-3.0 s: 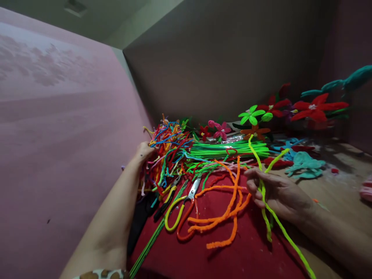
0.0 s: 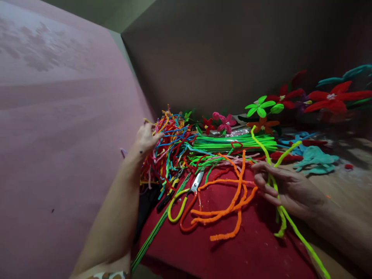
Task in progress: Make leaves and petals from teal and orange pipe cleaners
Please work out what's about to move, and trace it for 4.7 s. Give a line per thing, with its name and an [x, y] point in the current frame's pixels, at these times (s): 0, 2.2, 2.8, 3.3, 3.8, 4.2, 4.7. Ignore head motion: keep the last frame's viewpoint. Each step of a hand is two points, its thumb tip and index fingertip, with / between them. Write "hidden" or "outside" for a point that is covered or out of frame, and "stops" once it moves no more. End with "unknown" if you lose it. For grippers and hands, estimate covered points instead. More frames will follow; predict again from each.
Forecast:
neon yellow pipe cleaner bunch: [276, 192] [283, 203] [293, 197] [291, 198] [323, 194] [298, 167] [143, 121]
orange pipe cleaner: hidden [140, 182] [145, 182] [99, 202] [244, 142] [263, 163] [248, 162]
left hand: [163, 134]/[156, 128] [128, 176]/[131, 177] [139, 187]/[141, 187] [73, 205]/[73, 207] [226, 140]/[226, 150] [305, 179]/[287, 168] [151, 127]/[146, 133]
right hand: [263, 169]/[255, 168] [265, 169]/[259, 168] [274, 161]/[267, 160] [273, 164]/[265, 162] [298, 146]/[291, 145] [286, 142]/[280, 142] [256, 166]/[252, 164]

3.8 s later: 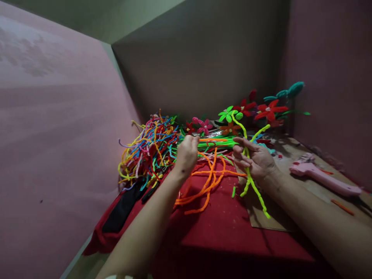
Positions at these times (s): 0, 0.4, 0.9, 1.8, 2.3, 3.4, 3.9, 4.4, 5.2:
neon yellow pipe cleaner bunch: [248, 169] [235, 154] [131, 124] [130, 142] stops
orange pipe cleaner: [210, 140] [221, 154] [213, 155] [225, 156] [244, 161] [247, 167] [226, 129] [243, 158] [221, 168]
left hand: [198, 139]/[199, 147] [240, 161]/[235, 157] [138, 129]/[134, 134] [216, 168]/[219, 171] [232, 179]/[229, 187] [219, 194]/[219, 206] [224, 169]/[226, 177] [216, 168]/[217, 176] [228, 169]/[230, 166]
right hand: [241, 142]/[236, 141] [235, 139]/[231, 139] [218, 157]/[216, 156] [226, 146]/[221, 151] [265, 125]/[258, 129] [301, 117]/[291, 117] [236, 143]/[228, 145] unknown

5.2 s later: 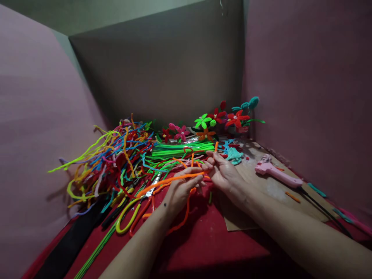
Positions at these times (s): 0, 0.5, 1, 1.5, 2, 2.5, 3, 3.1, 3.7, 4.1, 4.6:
orange pipe cleaner: [196, 175] [190, 170] [190, 174] [198, 182] [194, 178] [187, 176] [187, 169] [185, 168] [185, 175] [185, 174] [185, 172]
left hand: [203, 176]/[206, 172] [199, 175]/[199, 175] [198, 176]/[197, 182] [186, 164]/[190, 166] [194, 168]/[196, 167] [184, 163]/[184, 165] [192, 171]/[193, 168] [194, 171]/[194, 174] [185, 166]/[188, 167] [182, 163]/[184, 166] [191, 172]/[188, 181]
right hand: [212, 152]/[212, 152] [203, 159]/[198, 160] [203, 158]/[197, 159] [203, 159]/[197, 162] [193, 171]/[195, 181] [189, 183]/[189, 195] [189, 176]/[194, 188] [190, 175]/[192, 188] [191, 184]/[188, 191] [190, 186]/[192, 193] [192, 179]/[189, 187]

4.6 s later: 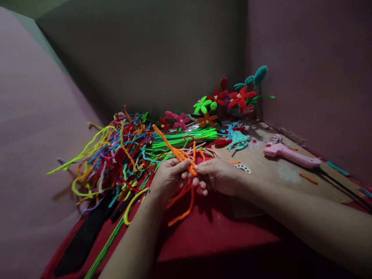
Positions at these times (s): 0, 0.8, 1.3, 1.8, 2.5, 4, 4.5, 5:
orange pipe cleaner: [185, 161] [185, 160] [185, 160] [186, 159] [187, 160] [186, 161] [189, 160] [193, 161]
left hand: [192, 161]/[190, 171] [196, 164]/[194, 174] [197, 164]/[195, 171] [198, 163]/[192, 173] [195, 162]/[188, 172] [190, 157]/[186, 163] [198, 163]/[192, 167] [195, 163]/[191, 165]
right hand: [193, 168]/[191, 177] [194, 172]/[193, 183] [194, 174]/[192, 179] [194, 174]/[194, 182] [193, 171]/[198, 180] [195, 173]/[195, 173] [196, 174]/[201, 177] [196, 170]/[202, 173]

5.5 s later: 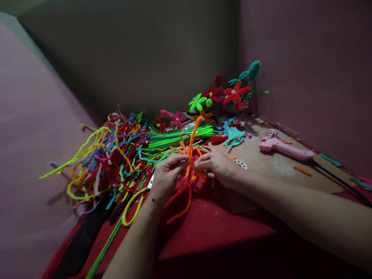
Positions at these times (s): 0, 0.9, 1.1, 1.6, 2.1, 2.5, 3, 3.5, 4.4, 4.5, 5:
orange pipe cleaner: [191, 160] [189, 164] [188, 164] [188, 172] [193, 169] [188, 163] [190, 163] [187, 164] [188, 167] stops
left hand: [190, 163]/[191, 160] [194, 170]/[189, 178] [192, 167]/[188, 174] [189, 173]/[193, 171] [189, 170]/[192, 170] [184, 167]/[187, 170] [188, 165]/[189, 170] [188, 168]/[186, 164] [187, 166]/[187, 163] [188, 166]/[190, 166] [189, 163]/[188, 167]
right hand: [193, 169]/[197, 170] [195, 172]/[196, 178] [192, 170]/[196, 176] [192, 173]/[196, 175] [196, 169]/[194, 174] [189, 168]/[190, 171] [195, 165]/[194, 170] [194, 168]/[191, 173] [193, 172]/[196, 178] [193, 170]/[196, 177] [191, 168]/[192, 175]

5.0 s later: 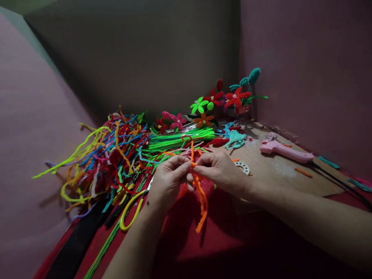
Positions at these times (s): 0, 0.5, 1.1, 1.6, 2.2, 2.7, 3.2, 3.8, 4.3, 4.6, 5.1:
orange pipe cleaner: [194, 168] [194, 165] [196, 157] [200, 161] [202, 165] [202, 167] [201, 167] [200, 170] [204, 156] [203, 157] [200, 159]
left hand: [194, 162]/[193, 167] [190, 159]/[190, 162] [193, 148]/[192, 153] [196, 155]/[198, 155] [202, 156]/[199, 164] [200, 155]/[198, 161] [199, 159]/[197, 166] [199, 157]/[197, 161] [203, 159]/[204, 161] [206, 163]/[206, 164] [203, 166]/[205, 166]
right hand: [195, 168]/[196, 175] [192, 170]/[192, 173] [194, 162]/[196, 166] [200, 168]/[202, 171] [202, 170]/[206, 174] [200, 171]/[206, 176] [201, 170]/[209, 176] [200, 169]/[207, 173] [204, 153]/[207, 153] [205, 155]/[208, 155] [204, 158]/[207, 160]

